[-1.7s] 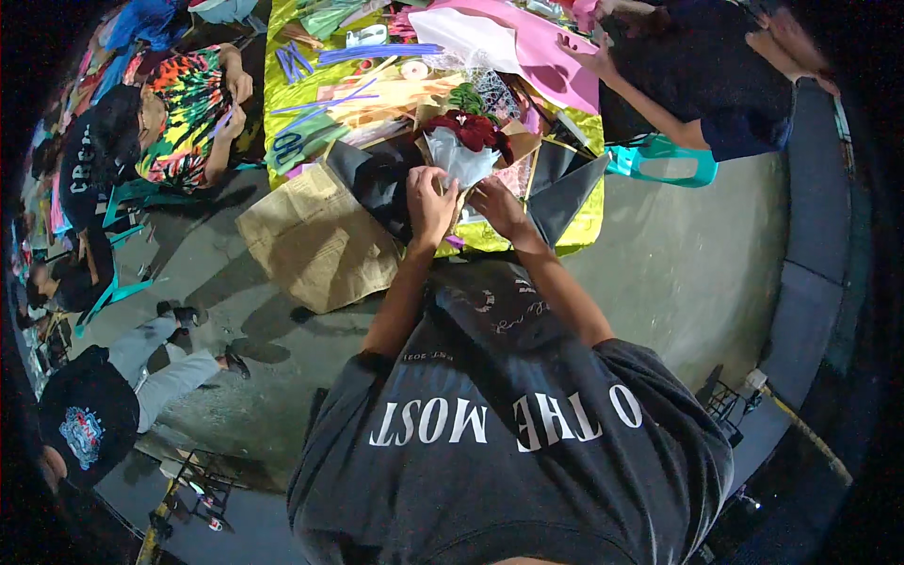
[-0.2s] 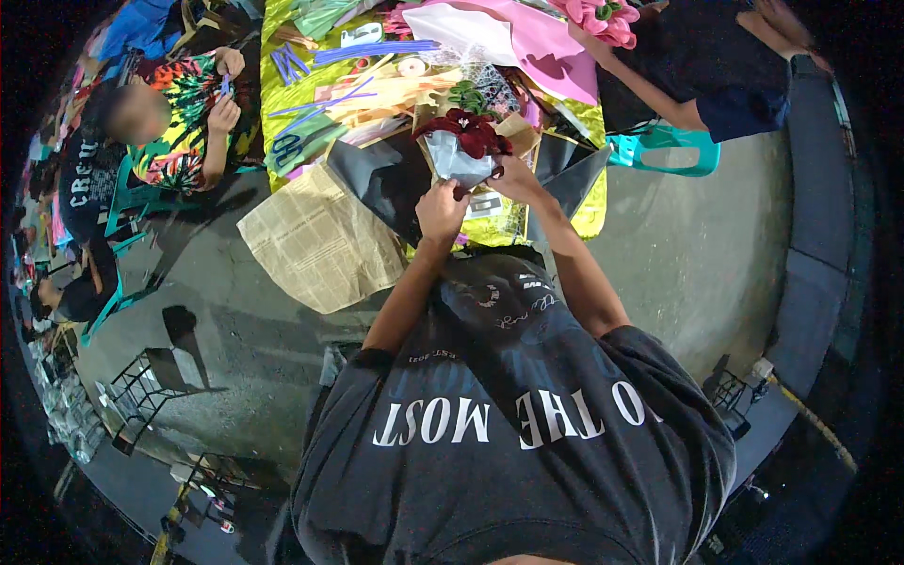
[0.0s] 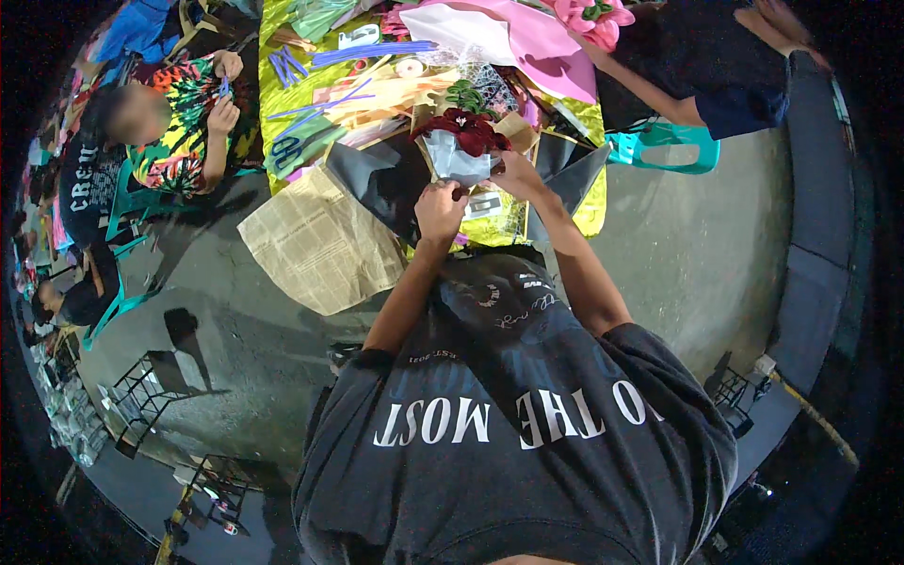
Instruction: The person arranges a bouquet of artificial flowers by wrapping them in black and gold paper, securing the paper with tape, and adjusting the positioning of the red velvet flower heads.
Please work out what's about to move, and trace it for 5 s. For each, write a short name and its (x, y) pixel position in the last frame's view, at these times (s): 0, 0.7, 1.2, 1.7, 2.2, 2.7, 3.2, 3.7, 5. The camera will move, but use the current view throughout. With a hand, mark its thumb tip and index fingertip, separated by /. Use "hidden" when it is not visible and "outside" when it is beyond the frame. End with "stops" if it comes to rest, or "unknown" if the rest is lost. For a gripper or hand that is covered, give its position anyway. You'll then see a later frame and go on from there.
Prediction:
red velvet flower bouquet in white and tan paper: (462, 143) (467, 141) (468, 141) (468, 140) (462, 140) (460, 140) (455, 141) (453, 145) (554, 156)
left hand: (468, 195)/(458, 186) (474, 187)/(454, 178) (474, 187)/(461, 178) (482, 183)/(472, 174) (478, 181)/(460, 165) (479, 174)/(431, 154) (471, 176)/(424, 151) (479, 178)/(433, 154) (554, 203)/(510, 158)
right hand: (485, 179)/(491, 162) (494, 195)/(504, 183) (478, 177)/(488, 178) (484, 168)/(487, 172) (485, 172)/(491, 168) (482, 167)/(482, 172) (472, 167)/(475, 169) (468, 164)/(472, 169) (549, 192)/(534, 195)

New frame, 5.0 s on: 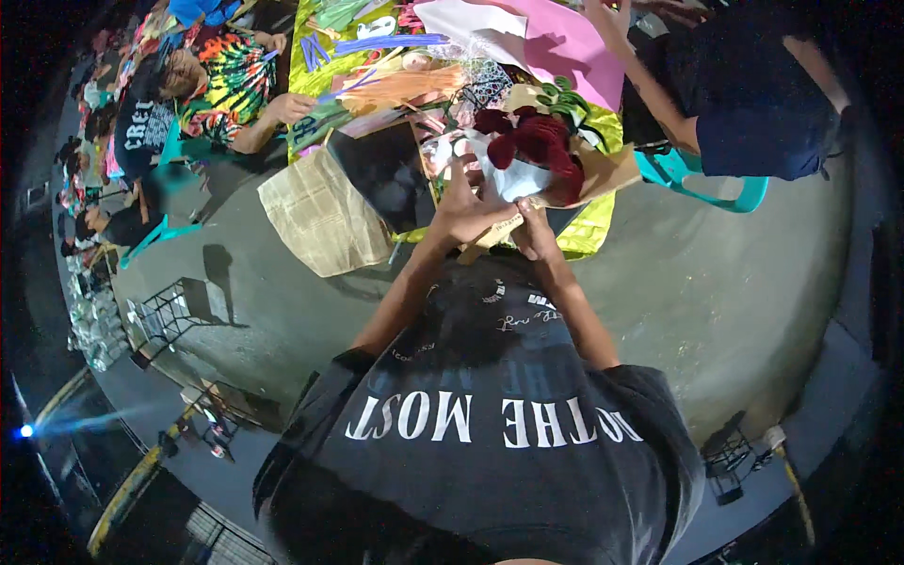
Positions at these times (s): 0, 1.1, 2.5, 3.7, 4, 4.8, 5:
red velvet flower bouquet in white and tan paper: (531, 160) (594, 191) (669, 211) (648, 213) (642, 220) (623, 245) (626, 252)
left hand: (514, 210)/(478, 158) (527, 268)/(517, 221) (601, 256)/(608, 248) (572, 267)/(561, 178) (561, 268)/(606, 201) (578, 274)/(664, 231) (583, 269)/(669, 231)
right hand: (522, 198)/(511, 198) (590, 243)/(567, 185) (645, 248)/(630, 202) (602, 252)/(608, 207) (591, 269)/(596, 207) (575, 295)/(617, 189) (580, 302)/(625, 185)

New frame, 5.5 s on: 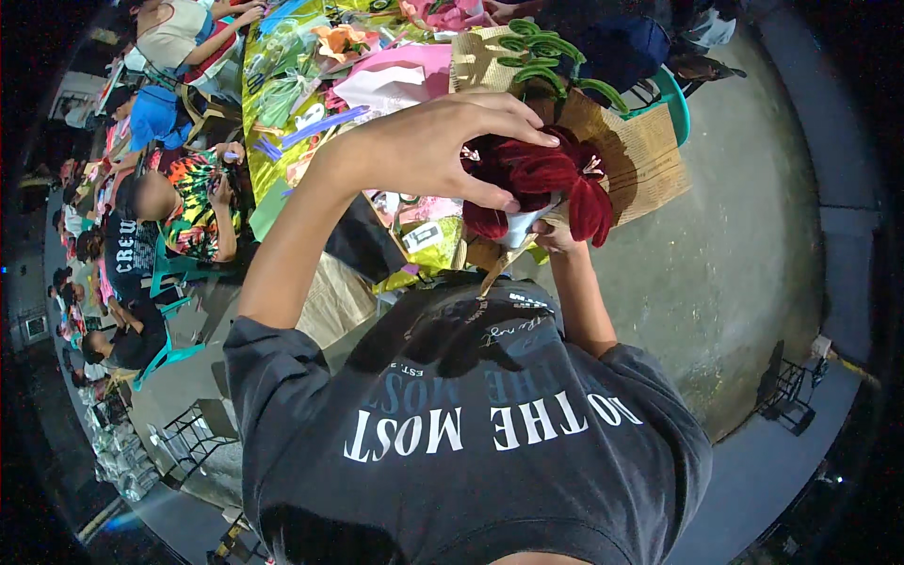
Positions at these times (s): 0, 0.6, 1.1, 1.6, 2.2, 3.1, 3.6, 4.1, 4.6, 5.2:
red velvet flower bouquet in white and tan paper: (542, 181) (552, 145) (564, 157) (548, 166) (539, 169) (533, 158) (539, 155) (579, 166) (580, 184) (579, 180)
left hand: (503, 202)/(550, 143) (416, 155)/(409, 130) (433, 263)/(432, 258) (534, 231)/(491, 186) (524, 231)/(479, 190) (513, 225)/(509, 206) (489, 217)/(483, 200) (394, 249)/(394, 246) (412, 246)/(408, 245) (418, 243)/(408, 248)
right hand: (528, 237)/(541, 144) (544, 190)/(535, 172) (563, 190)/(552, 168) (567, 205)/(544, 184) (551, 220)/(532, 212) (538, 206)/(518, 190) (554, 189)/(530, 170) (583, 199)/(563, 179) (574, 217)/(565, 203) (567, 209)/(564, 192)

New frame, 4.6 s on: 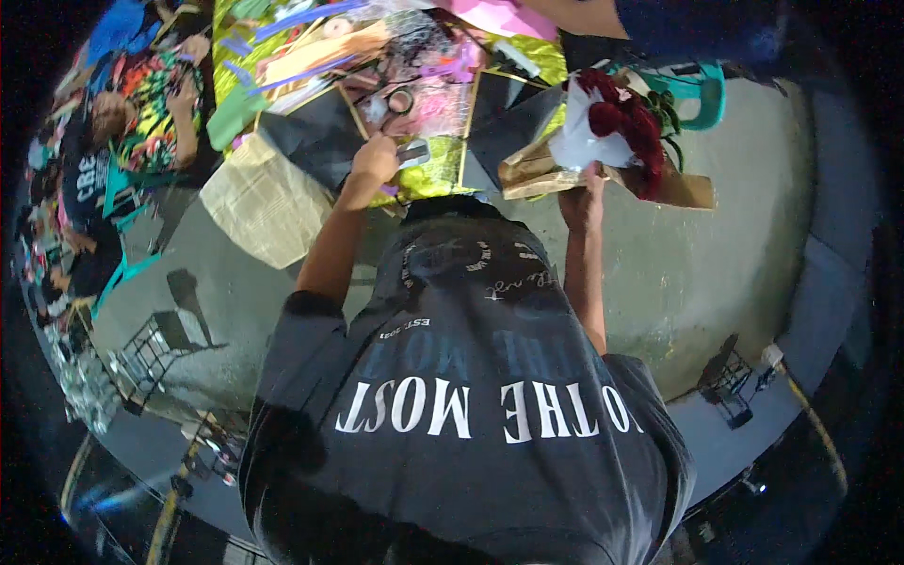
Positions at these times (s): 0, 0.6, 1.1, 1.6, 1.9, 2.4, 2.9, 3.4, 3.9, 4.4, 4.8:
red velvet flower bouquet in white and tan paper: (605, 137) (605, 133) (604, 122) (604, 113) (603, 114) (591, 106) (569, 103) (560, 102) (570, 102) (572, 110) (562, 103)
left hand: (396, 156)/(392, 155) (404, 154)/(392, 158) (397, 159)/(390, 166) (391, 162)/(382, 168) (389, 161)/(381, 168) (383, 153)/(377, 157) (530, 160)/(519, 138) (524, 157)/(509, 140) (529, 162)/(513, 144) (522, 142)/(505, 122) (533, 155)/(496, 101)
right hand: (590, 169)/(582, 151) (585, 159)/(584, 139) (599, 150)/(589, 134) (596, 134)/(580, 112) (596, 133)/(575, 107) (575, 136)/(563, 113) (542, 129)/(528, 127) (528, 133)/(516, 132) (529, 143)/(520, 138) (546, 152)/(520, 129) (545, 155)/(519, 130)

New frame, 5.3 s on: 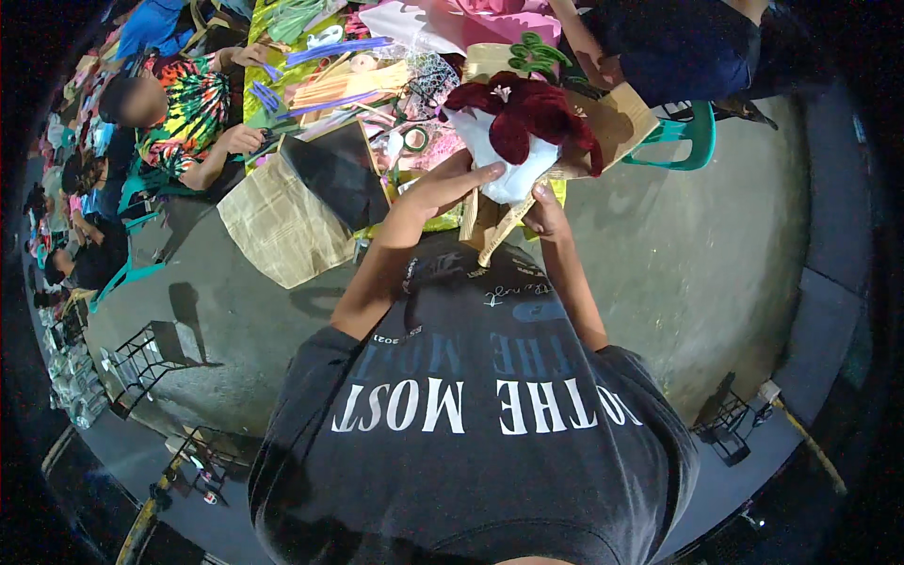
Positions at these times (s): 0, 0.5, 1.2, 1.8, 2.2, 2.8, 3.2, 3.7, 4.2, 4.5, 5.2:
red velvet flower bouquet in white and tan paper: (520, 131) (449, 118) (409, 135) (407, 140) (419, 142) (420, 133) (421, 147) stops
left hand: (504, 171)/(497, 144) (458, 159)/(451, 135) (411, 173)/(411, 154) (407, 178)/(408, 163) (398, 176)/(412, 157) (401, 158)/(418, 147) (418, 186)/(420, 153) (419, 172)/(426, 147) (411, 154)/(433, 138) (418, 161)/(433, 137) (409, 144)/(412, 112)
right hand: (532, 185)/(514, 172) (496, 159)/(502, 138) (491, 169)/(491, 165) (442, 201)/(457, 142) (449, 193)/(472, 150) (444, 171)/(493, 116) (448, 153)/(433, 116) (467, 150)/(450, 123) (446, 177)/(440, 144) (441, 182)/(445, 166) (436, 181)/(423, 144)

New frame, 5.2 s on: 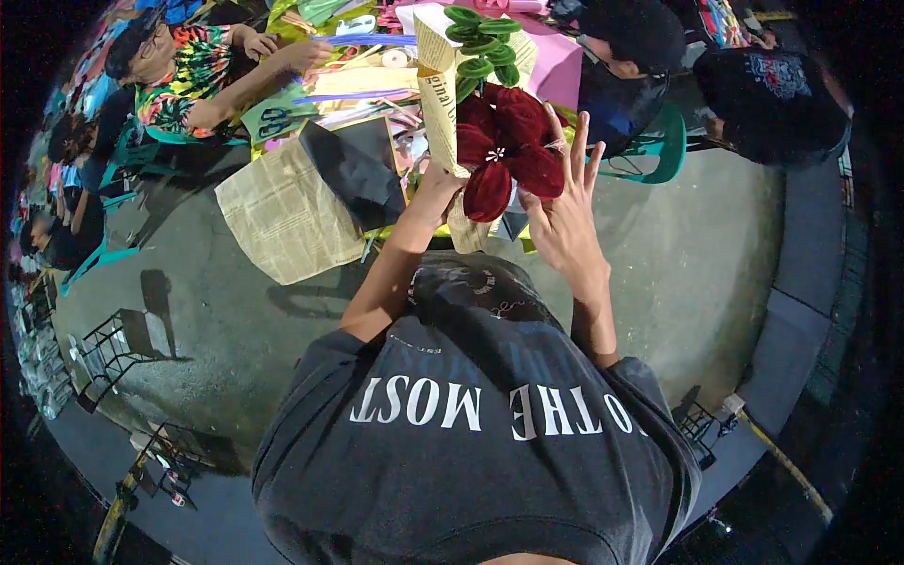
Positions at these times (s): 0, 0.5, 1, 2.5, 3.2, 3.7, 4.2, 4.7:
red velvet flower bouquet in white and tan paper: (497, 145) (496, 147) (468, 116) (473, 126) (424, 124) (429, 135) (385, 151) (362, 191)
folded black paper with gold trim: (532, 217) (532, 217) (532, 217) (532, 217) (532, 217) (532, 217) (585, 183) (557, 179)
left hand: (474, 146)/(476, 113) (454, 125)/(473, 102) (407, 132)/(456, 123) (412, 158)/(463, 142) (419, 143)/(471, 148) (410, 151)/(474, 167) (388, 168)/(400, 163) (373, 218)/(381, 203)
right hand: (522, 191)/(513, 151) (507, 187)/(503, 148) (568, 180)/(561, 174) (525, 199)/(533, 177) (551, 207)/(545, 184) (515, 236)/(509, 229) (524, 225)/(524, 215) (528, 194)/(552, 191)

